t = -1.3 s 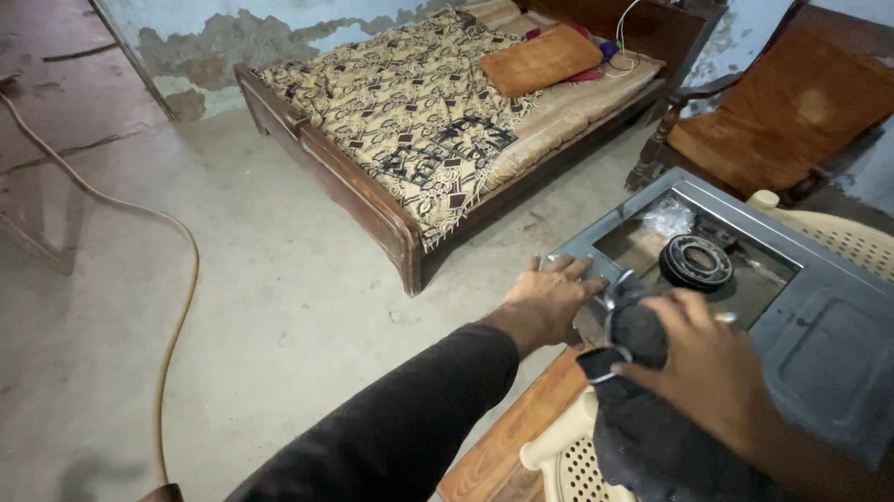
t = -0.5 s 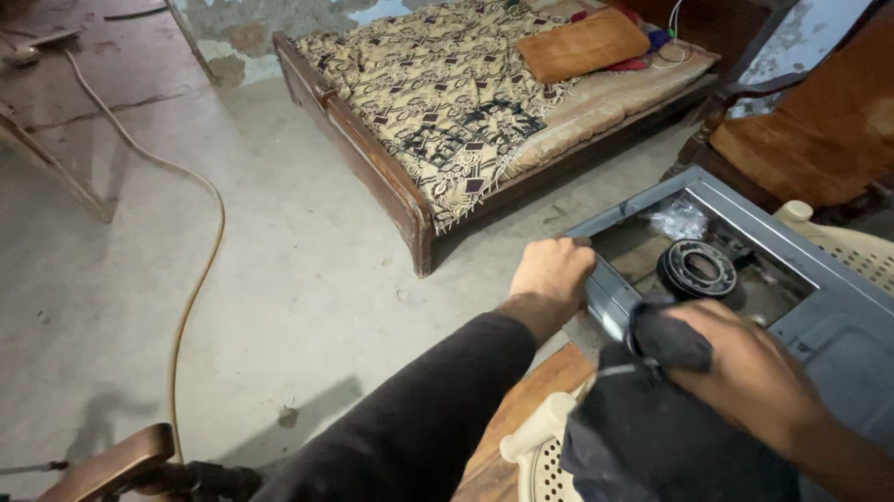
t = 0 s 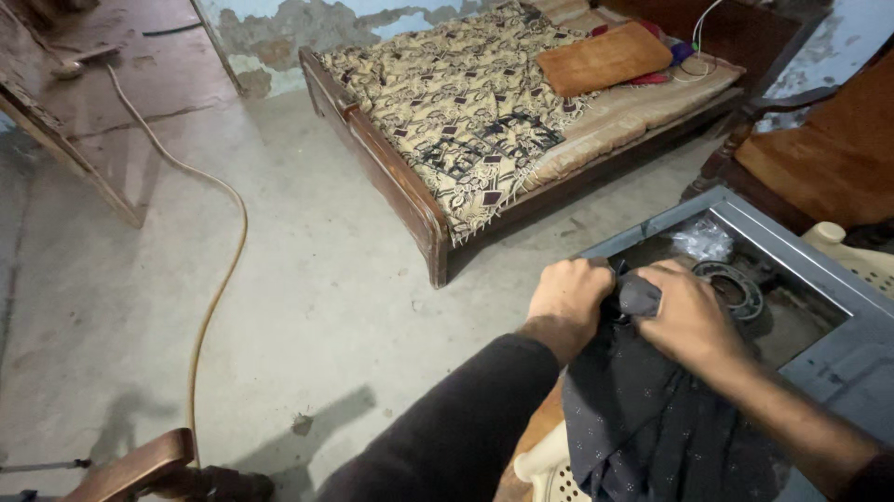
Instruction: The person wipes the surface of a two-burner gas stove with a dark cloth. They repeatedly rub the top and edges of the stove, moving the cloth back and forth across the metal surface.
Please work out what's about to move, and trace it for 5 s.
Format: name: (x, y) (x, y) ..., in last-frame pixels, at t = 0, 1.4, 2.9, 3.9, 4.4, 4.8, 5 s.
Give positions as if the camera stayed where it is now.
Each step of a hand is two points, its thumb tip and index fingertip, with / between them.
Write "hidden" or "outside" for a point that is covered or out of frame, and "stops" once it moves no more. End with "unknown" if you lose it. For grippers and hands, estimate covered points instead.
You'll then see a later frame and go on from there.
dark grey patterned cloth: (650, 397) (622, 397) (746, 447) (721, 393) (722, 386) (742, 422) (751, 440)
left hand: (597, 296)/(602, 290) (593, 309)/(600, 304) (680, 365)/(595, 292) (653, 352)/(601, 293) (654, 351)/(563, 296) (637, 344)/(589, 301) (648, 350)/(595, 298)
right hand: (644, 313)/(634, 274) (615, 348)/(634, 313) (728, 422)/(707, 369) (701, 316)/(645, 295) (697, 319)/(643, 316) (737, 348)/(675, 341) (753, 362)/(693, 345)

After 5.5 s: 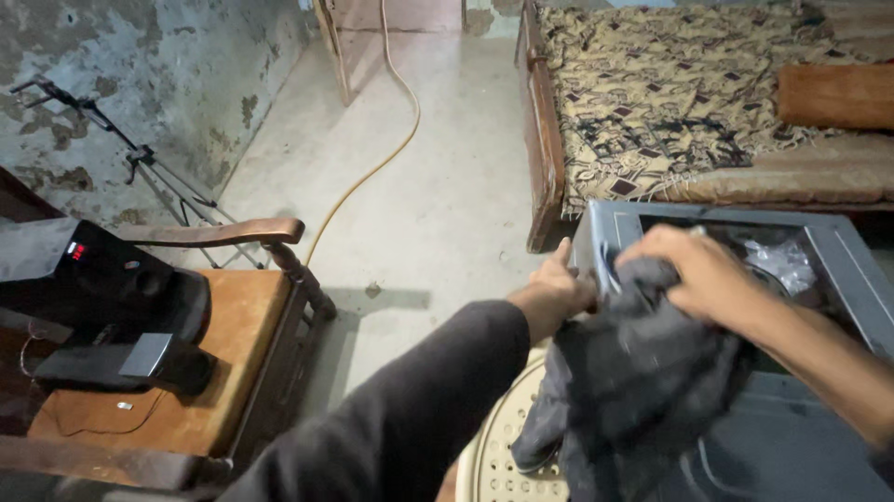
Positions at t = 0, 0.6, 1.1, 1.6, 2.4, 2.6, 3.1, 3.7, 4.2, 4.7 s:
dark grey patterned cloth: (643, 370) (636, 369) (641, 377) (651, 377) (638, 347) (635, 325) (653, 340) (648, 328) (636, 348) (640, 326)
left hand: (595, 289)/(567, 241) (596, 296)/(578, 251) (610, 304)/(582, 258) (623, 309)/(605, 260) (604, 287)/(599, 252) (598, 269)/(588, 236) (612, 297)/(597, 233) (619, 286)/(594, 225) (619, 282)/(581, 224) (601, 271)/(594, 219)
right hand: (673, 292)/(621, 264) (668, 292)/(623, 258) (662, 304)/(625, 272) (671, 308)/(637, 279) (655, 262)/(618, 236) (653, 248)/(627, 212) (668, 273)/(644, 236) (660, 260)/(621, 234) (655, 288)/(616, 260) (635, 229)/(600, 210)

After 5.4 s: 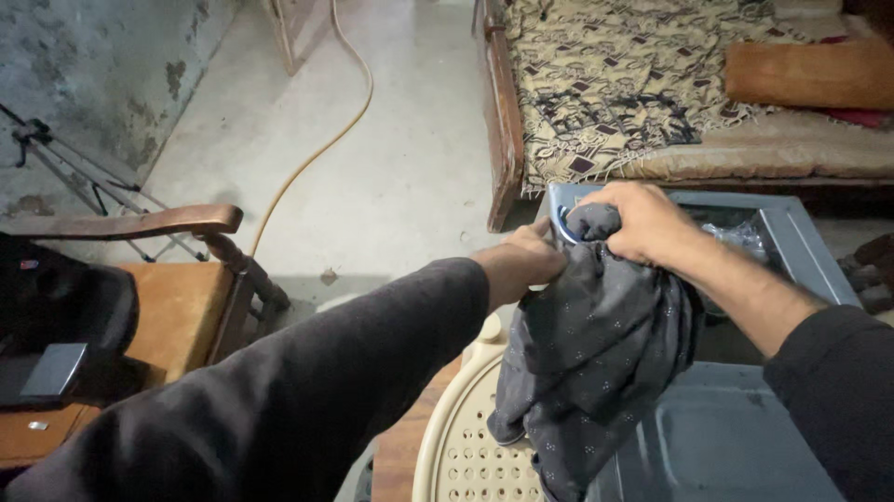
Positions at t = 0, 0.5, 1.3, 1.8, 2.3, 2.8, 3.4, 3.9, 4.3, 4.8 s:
dark grey patterned cloth: (598, 342) (602, 402) outside (655, 490) (655, 478) (654, 473) (643, 476) (629, 476) outside outside
left hand: (569, 255)/(554, 219) (572, 278)/(550, 225) (607, 408)/(560, 323) (597, 368)/(580, 352) (586, 368)/(586, 355) (589, 368)/(587, 338) (589, 364)/(584, 333) (590, 370)/(582, 335) (572, 377)/(579, 344) (510, 449)/(594, 399)
right hand: (617, 240)/(578, 206) (632, 336)/(600, 300) (658, 449)/(622, 405) (679, 411)/(643, 359) (675, 405)/(628, 362) (663, 394)/(615, 359) (645, 402)/(610, 365) (648, 391)/(612, 342) (643, 420)/(625, 363) outside/(610, 445)

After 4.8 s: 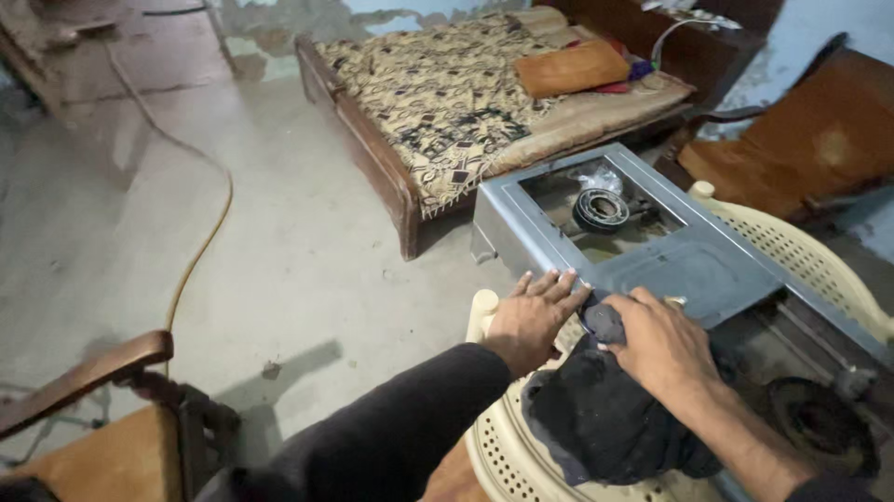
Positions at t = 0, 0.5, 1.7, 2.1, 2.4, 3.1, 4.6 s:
dark grey patterned cloth: (608, 402) (614, 418) (576, 393) (575, 385) (567, 364) (528, 340) (526, 317)
left hand: (550, 350)/(584, 283) (548, 329)/(585, 287) (581, 326)/(607, 314) (573, 314)/(634, 313) (576, 314)/(642, 320) (585, 321)/(635, 337) (538, 270)/(594, 266)
right hand: (610, 346)/(609, 301) (615, 355)/(630, 332) (614, 355)/(637, 331) (611, 362)/(635, 337) (607, 364)/(653, 356) (566, 348)/(581, 380) (559, 325)/(606, 296)

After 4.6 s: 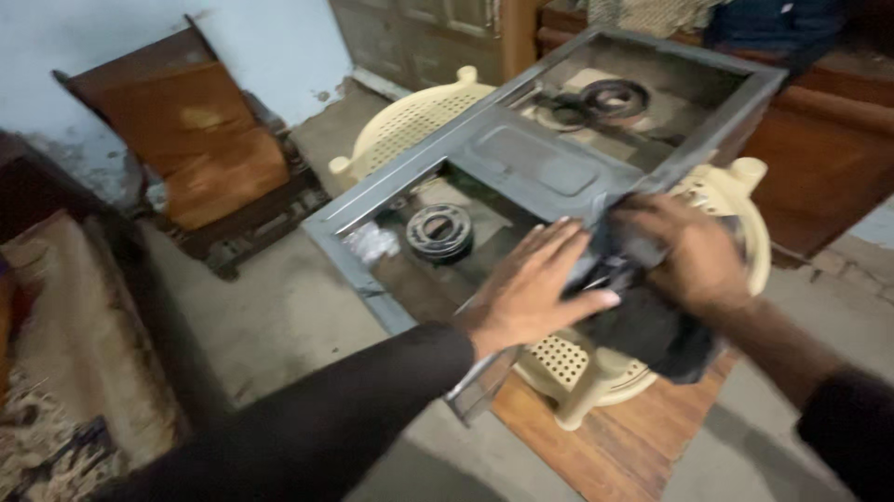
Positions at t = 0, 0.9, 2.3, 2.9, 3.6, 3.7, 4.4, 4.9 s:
dark grey patterned cloth: (654, 304) (612, 327) (637, 338) (640, 336) (628, 339) (644, 323) (643, 328) (621, 316)
left hand: (599, 295)/(578, 232) (560, 304)/(558, 233) (524, 381)/(477, 333) (517, 388)/(469, 334) (527, 387)/(474, 332) (530, 378)/(474, 330) (520, 376)/(469, 318) (521, 374)/(468, 317)
right hand: (649, 267)/(618, 217) (613, 306)/(581, 265) (616, 304)/(571, 268) (618, 305)/(582, 274) (591, 318)/(567, 302) (616, 300)/(576, 279) (577, 313)/(548, 312) (573, 344)/(540, 293)

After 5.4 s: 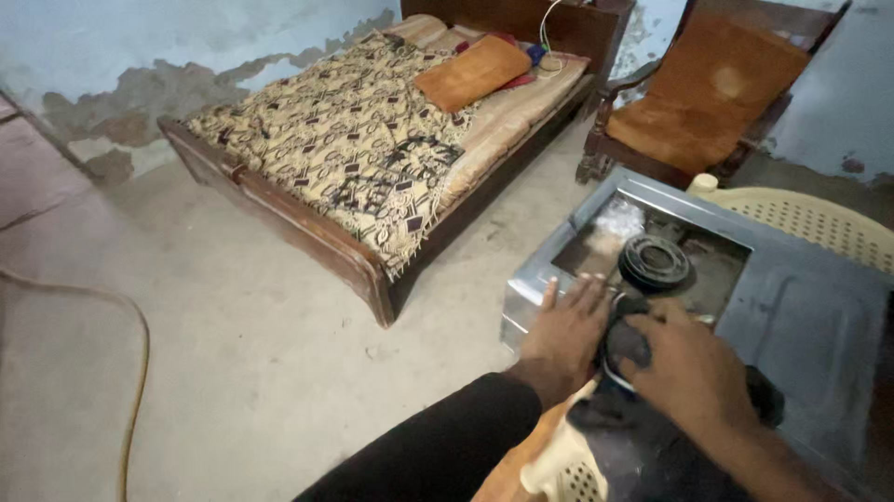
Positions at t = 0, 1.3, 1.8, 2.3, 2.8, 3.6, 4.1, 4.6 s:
dark grey patterned cloth: (650, 425) (713, 476) (752, 498) (736, 490) (739, 499) outside outside outside
left hand: (590, 358)/(607, 287) (638, 357)/(646, 319) (637, 362)/(657, 318) (641, 363)/(655, 320) (637, 360)/(651, 322) (650, 367)/(665, 320) (771, 175)/(794, 94) outside
right hand: (620, 361)/(635, 321) (661, 376)/(668, 356) (741, 423)/(755, 385) (679, 392)/(680, 358) (705, 415)/(714, 373) (762, 452)/(771, 403) outside outside

